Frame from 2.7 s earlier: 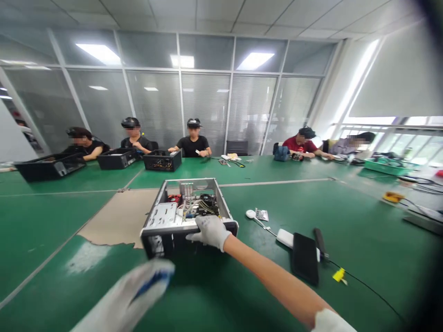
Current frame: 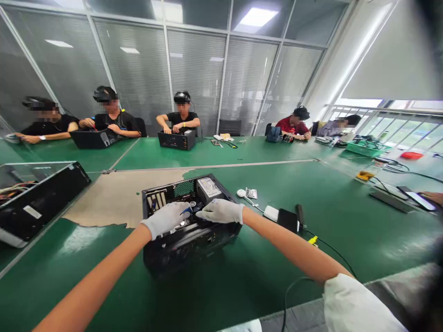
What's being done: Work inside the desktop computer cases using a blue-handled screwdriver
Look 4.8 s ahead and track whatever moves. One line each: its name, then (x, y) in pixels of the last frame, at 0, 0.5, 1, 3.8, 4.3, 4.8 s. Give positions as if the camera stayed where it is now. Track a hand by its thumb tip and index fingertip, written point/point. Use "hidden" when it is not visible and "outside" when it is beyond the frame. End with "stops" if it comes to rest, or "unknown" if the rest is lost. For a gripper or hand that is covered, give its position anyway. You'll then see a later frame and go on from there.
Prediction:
black computer case with gray power supply: (190, 223) (192, 228) (190, 225) (1, 220) stops
black computer case with blue fan: (177, 139) (177, 139) (177, 139) (189, 191) (192, 216) (191, 217)
left hand: (188, 215)/(189, 212) (186, 212)/(191, 210) (185, 228)/(193, 218) (141, 267)/(142, 246) (184, 222)/(181, 224) (187, 214)/(186, 214)

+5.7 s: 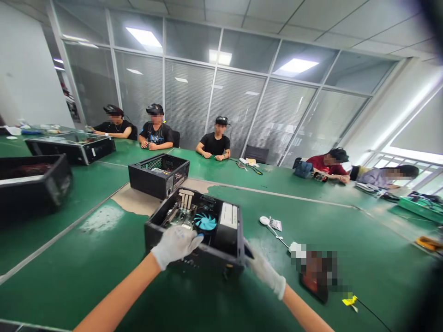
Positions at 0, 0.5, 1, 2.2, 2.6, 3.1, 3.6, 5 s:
blue-handled screwdriver: (199, 236) (103, 261) hidden hidden (223, 215) (194, 217) (157, 220) hidden
black computer case with blue fan: (197, 235) (85, 182) (85, 182) (85, 182) (85, 182) (85, 182) hidden hidden
black computer case with yellow-labeled power supply: (159, 175) (159, 175) (162, 177) (219, 234) (219, 232) (219, 230) (171, 212) (125, 150)
left hand: (198, 237)/(188, 240) (115, 272)/(111, 250) unknown
right hand: (237, 254)/(233, 235) (128, 201)/(128, 188) (159, 188)/(166, 175) (218, 216)/(214, 206) (225, 215)/(222, 216) (238, 210)/(232, 202) (194, 254)/(195, 231) (198, 241)/(198, 244)

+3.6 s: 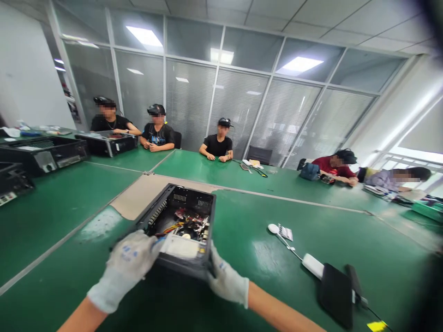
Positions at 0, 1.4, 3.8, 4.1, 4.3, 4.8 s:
blue-handled screwdriver: (159, 236) hidden hidden hidden (213, 227) (215, 228)
black computer case with yellow-labeled power supply: (176, 231) (123, 161) (123, 161) (123, 161) (123, 161) hidden
left hand: (160, 245)/(156, 240) (196, 254)/(198, 248) unknown
right hand: (200, 274)/(201, 245) (204, 255)/(204, 257) (191, 253)/(195, 258) (209, 232)/(212, 246) (225, 224)/(218, 235) (223, 226)/(219, 227)

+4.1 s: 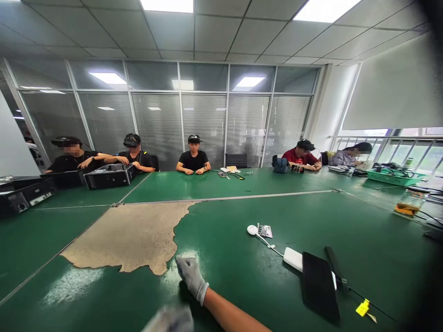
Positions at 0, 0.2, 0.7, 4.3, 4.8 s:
blue-handled screwdriver: hidden (188, 246) (188, 248) (197, 250) (194, 251)
left hand: (184, 300)/(183, 289) (182, 254)/(189, 245) (191, 246)/(192, 246) (194, 263)/(195, 249) (190, 260)/(193, 246)
right hand: (177, 254)/(183, 270) (195, 240)/(192, 254) (197, 242)/(194, 245) (196, 249)/(196, 256) (193, 252)/(193, 259)

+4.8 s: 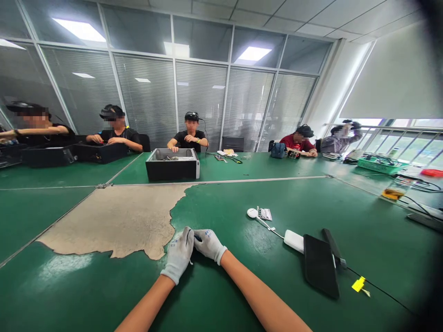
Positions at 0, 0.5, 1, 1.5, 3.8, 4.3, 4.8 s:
blue-handled screwdriver: (192, 234) (189, 234) (188, 230) (130, 205) hidden hidden (172, 248)
black and silver computer case: (173, 165) (160, 173) (157, 175) (146, 236) outside stops
left hand: (188, 243)/(191, 229) (182, 245)/(192, 233) (186, 231)/(192, 227) (134, 208)/(139, 209) (157, 258)/(161, 242) (165, 268)/(171, 254) unknown
right hand: (192, 236)/(192, 243) (186, 199)/(188, 194) (166, 188)/(175, 185) (181, 208)/(182, 204) (133, 261)/(139, 256) unknown

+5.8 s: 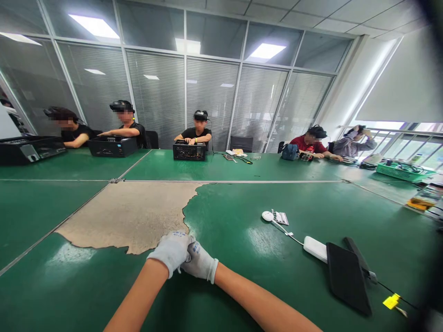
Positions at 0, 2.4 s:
black computer case with gray power supply: (190, 151) (197, 239)
left hand: (186, 259)/(193, 246) (182, 244)/(181, 242)
right hand: (171, 257)/(166, 256) (188, 238)/(196, 238)

